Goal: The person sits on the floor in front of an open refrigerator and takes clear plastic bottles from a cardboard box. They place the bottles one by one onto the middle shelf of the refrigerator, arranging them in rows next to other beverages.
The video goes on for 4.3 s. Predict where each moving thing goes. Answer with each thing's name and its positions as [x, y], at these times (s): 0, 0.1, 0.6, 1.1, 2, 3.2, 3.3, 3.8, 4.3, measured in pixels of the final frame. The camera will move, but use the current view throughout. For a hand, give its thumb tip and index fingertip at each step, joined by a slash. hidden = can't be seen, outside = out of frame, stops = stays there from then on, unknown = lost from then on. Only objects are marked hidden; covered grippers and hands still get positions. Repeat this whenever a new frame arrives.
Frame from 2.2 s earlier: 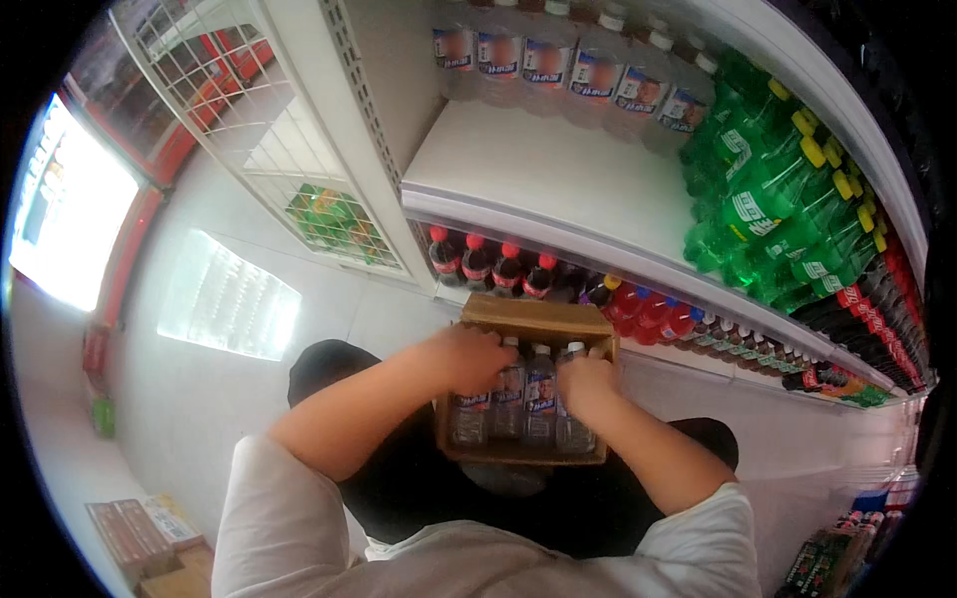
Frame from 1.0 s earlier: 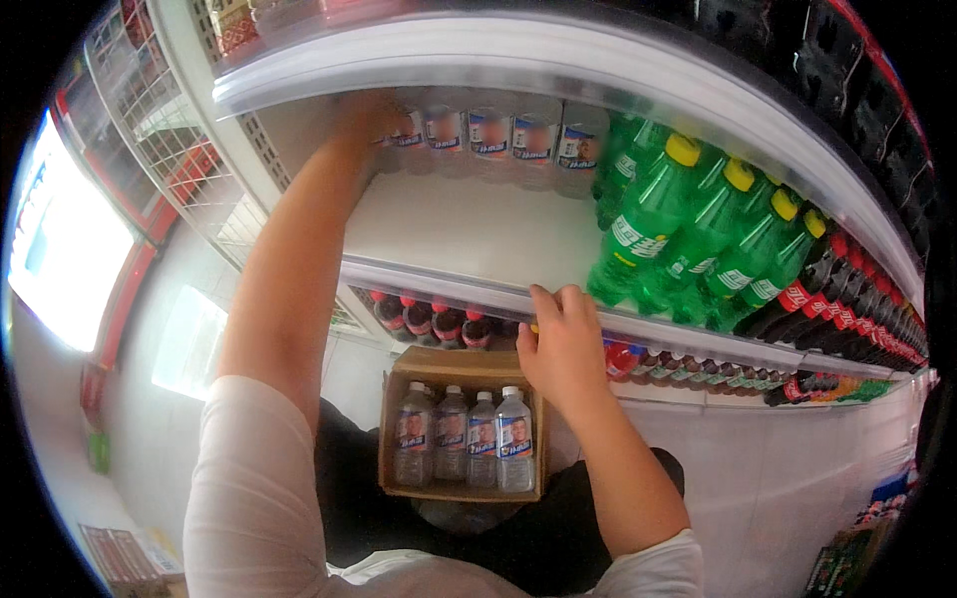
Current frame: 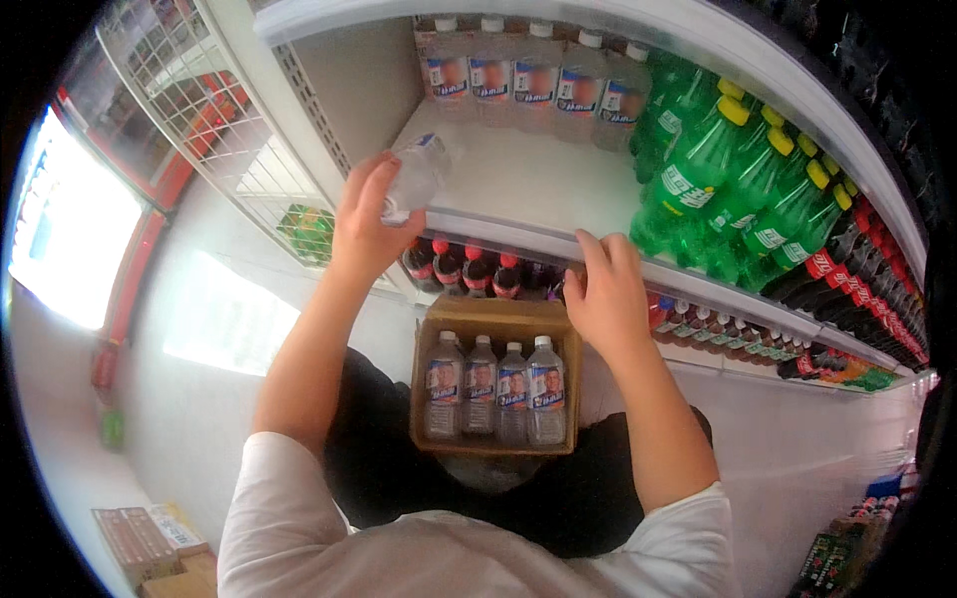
clear bottle with blue label: [417, 176] [409, 176] [503, 353] [486, 394] [478, 391] stops
clear bottle with blue label: [447, 72] [447, 72] [447, 72] [447, 72] [447, 72] [417, 187] [426, 191] [432, 195] [516, 370]
left hand: [413, 205]/[396, 161] [408, 200]/[379, 163] [510, 333]/[502, 290] [499, 372]/[494, 337] [492, 307]/[484, 303] [415, 221]/[389, 162] [426, 230]/[404, 173] [381, 203]/[377, 185] [510, 355]/[499, 320]
right hand: [576, 275]/[585, 234] [578, 276]/[585, 235] [547, 326]/[535, 304] [489, 390]/[490, 373] [496, 409]/[490, 387] [527, 380]/[523, 349] [526, 382]/[522, 350] [540, 351]/[541, 327] [549, 303]/[556, 292]

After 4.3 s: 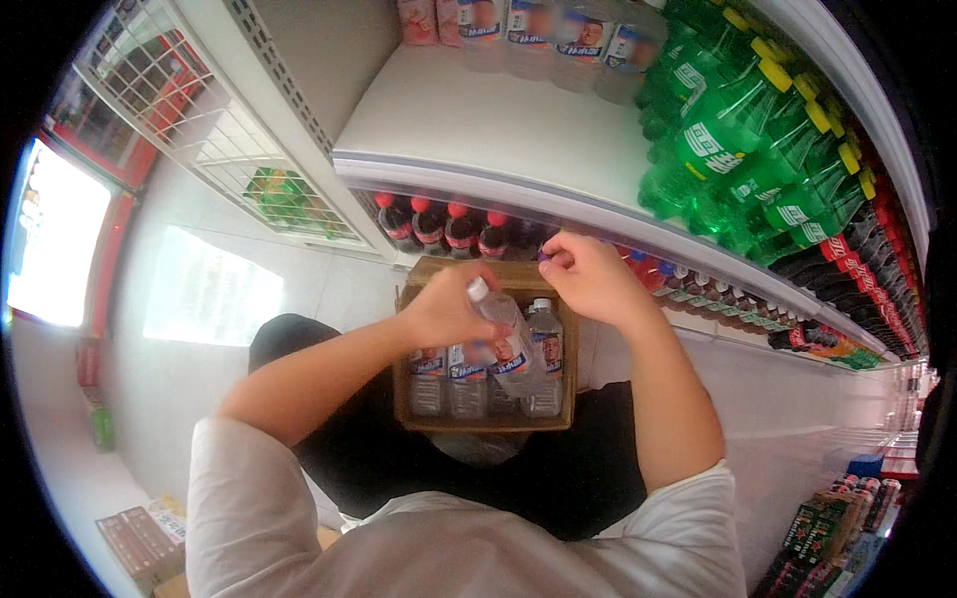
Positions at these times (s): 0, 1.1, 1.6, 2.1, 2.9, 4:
clear bottle with blue label: [508, 342] [512, 365] [508, 359] stops
clear bottle with blue label: [480, 24] [480, 24] [480, 24] [480, 24] [483, 29] [570, 157]
left hand: [501, 325]/[487, 285] [514, 350]/[510, 314] [485, 377]/[510, 345] [462, 361]/[490, 347] [454, 349]/[463, 318] [441, 274]/[449, 247]
right hand: [543, 267]/[549, 254] [533, 286]/[543, 270] [533, 285]/[541, 269] [555, 195]/[551, 174] [471, 44]/outside [600, 181]/[673, 134]

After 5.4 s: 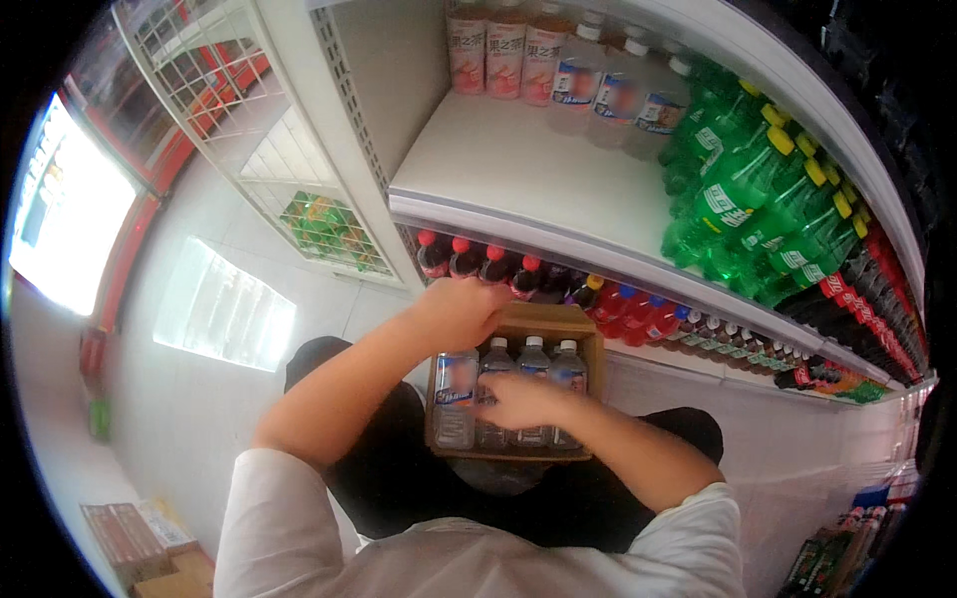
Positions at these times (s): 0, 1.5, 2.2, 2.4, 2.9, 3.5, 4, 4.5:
clear bottle with blue label: [574, 81] [551, 108] [507, 242] [529, 328] [579, 394] [569, 401] stops
left hand: [495, 322]/[497, 310] [560, 121]/[556, 66] [466, 221]/[453, 173] [515, 303]/[521, 249] [562, 412]/[587, 371] [527, 444]/[571, 413] [492, 429]/[513, 410] [496, 401]/[510, 386]
right hand: [476, 412]/[483, 387] [540, 405]/[540, 380] [567, 364]/[564, 342] [588, 323]/[585, 306] [589, 323]/[591, 311] [561, 337]/[562, 324] [604, 168]/[612, 122] [593, 103]/[613, 63]

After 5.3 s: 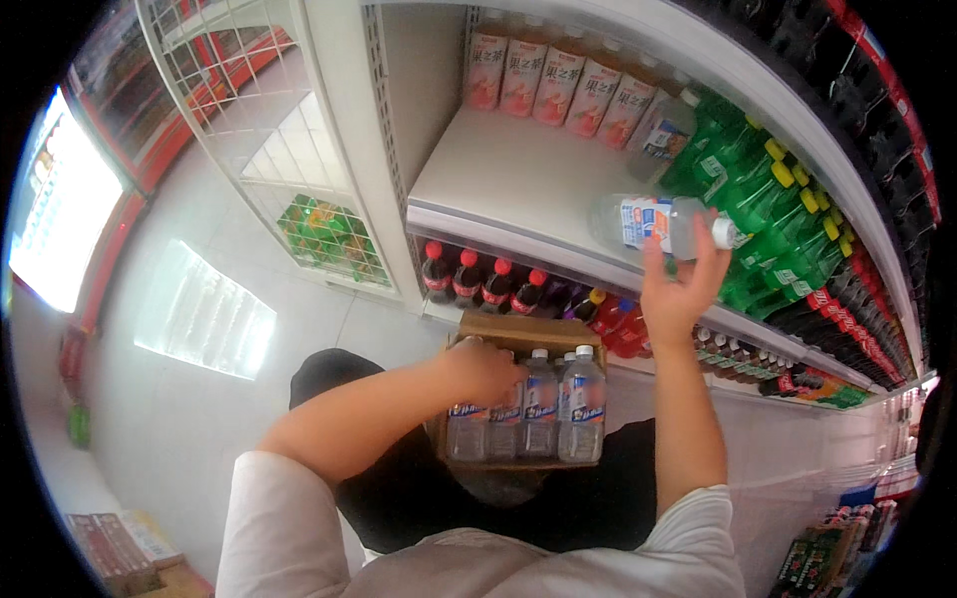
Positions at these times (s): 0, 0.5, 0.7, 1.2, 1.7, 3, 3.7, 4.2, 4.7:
clear bottle with blue label: [661, 226] [541, 354] [514, 398] [513, 414] [510, 406] stops
clear bottle with blue label: [664, 138] [664, 138] [664, 138] [664, 138] [662, 143] [637, 303] [545, 413] [549, 404] [549, 404]
left hand: [501, 396]/[515, 376] [491, 332]/[498, 313] [496, 355]/[504, 338] [486, 380]/[496, 359] [499, 377]/[506, 357] [490, 374]/[502, 347] [480, 394]/[473, 375] [475, 396]/[479, 370] [481, 392]/[471, 369]
right hand: [646, 243]/[693, 213] [541, 338]/[547, 302] [504, 374]/[510, 343] [526, 379]/[516, 358] [649, 117]/[668, 87] [646, 292]/[677, 250] [528, 390]/[538, 362] [618, 482]/[570, 466] [783, 531]/outside

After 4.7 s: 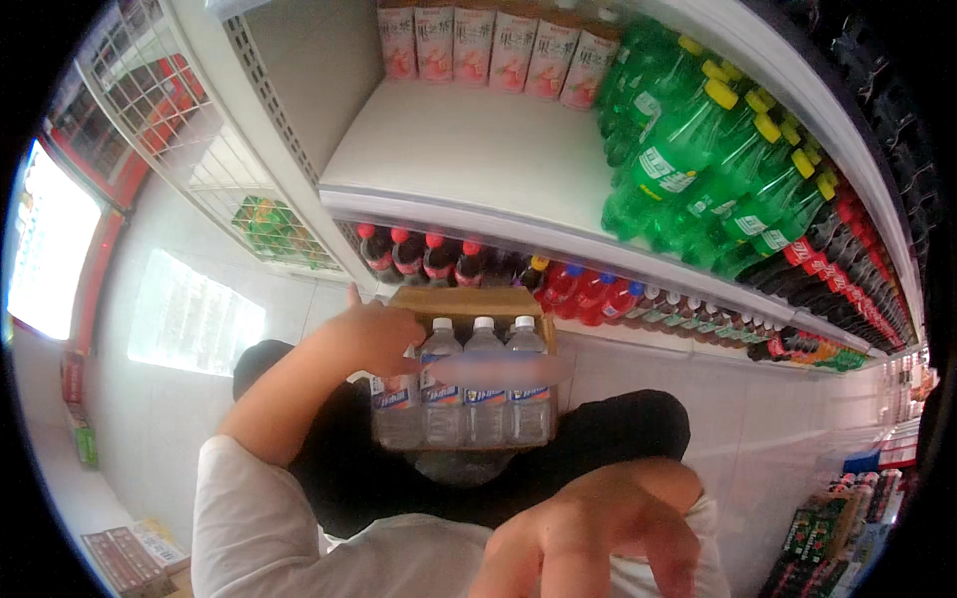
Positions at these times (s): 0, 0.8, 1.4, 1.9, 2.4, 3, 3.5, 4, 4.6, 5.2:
clear bottle with blue label: [395, 395] [375, 325] [583, 98] [582, 86] [590, 71] stops
clear bottle with blue label: [441, 384] [441, 384] [441, 384] [441, 384] [441, 384] [441, 384] [442, 387] [441, 389] [427, 329] [538, 74]
left hand: [414, 371]/[408, 347] [373, 308]/[355, 298] [613, 59]/[599, 39] [594, 101]/[570, 30] [572, 122]/[550, 76] [454, 323]/[459, 300] [468, 373]/[456, 348] [464, 384]/[456, 344] [427, 338]/[426, 265] [548, 79]/[557, 27]
right hand: [706, 582]/outside outside [745, 546]/[656, 597] [729, 530]/[651, 577] [735, 557]/[643, 594] [687, 579]/outside [644, 587]/outside [642, 591]/outside [528, 390]/[515, 355] [494, 369]/[500, 336]

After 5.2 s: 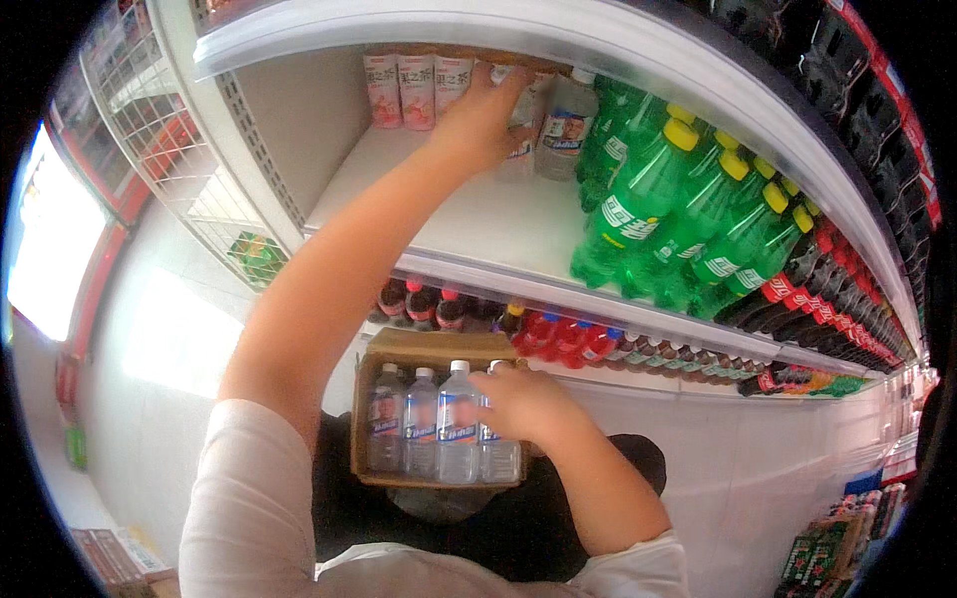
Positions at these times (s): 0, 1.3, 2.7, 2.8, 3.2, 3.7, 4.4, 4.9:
clear bottle with blue label: [501, 432] [501, 432] [446, 423] [443, 414] [488, 323] [549, 158] [565, 151] [563, 154]
clear bottle with blue label: [458, 423] [457, 425] [411, 433] [409, 435] [397, 437] [400, 433] stops
left hand: [526, 128]/[535, 75] [431, 444]/[457, 401] [428, 422]/[436, 383] [426, 427]/[437, 383] [418, 449]/[445, 406] [415, 446]/[443, 415] [418, 448]/[457, 419] [419, 452]/[463, 423]
right hand: [469, 411]/[478, 379] [470, 409]/[482, 381] [449, 411]/[467, 346] [455, 404]/[470, 335] [510, 323]/[579, 216] [551, 140]/[589, 75] [528, 218]/[553, 163] [494, 269]/[511, 228]

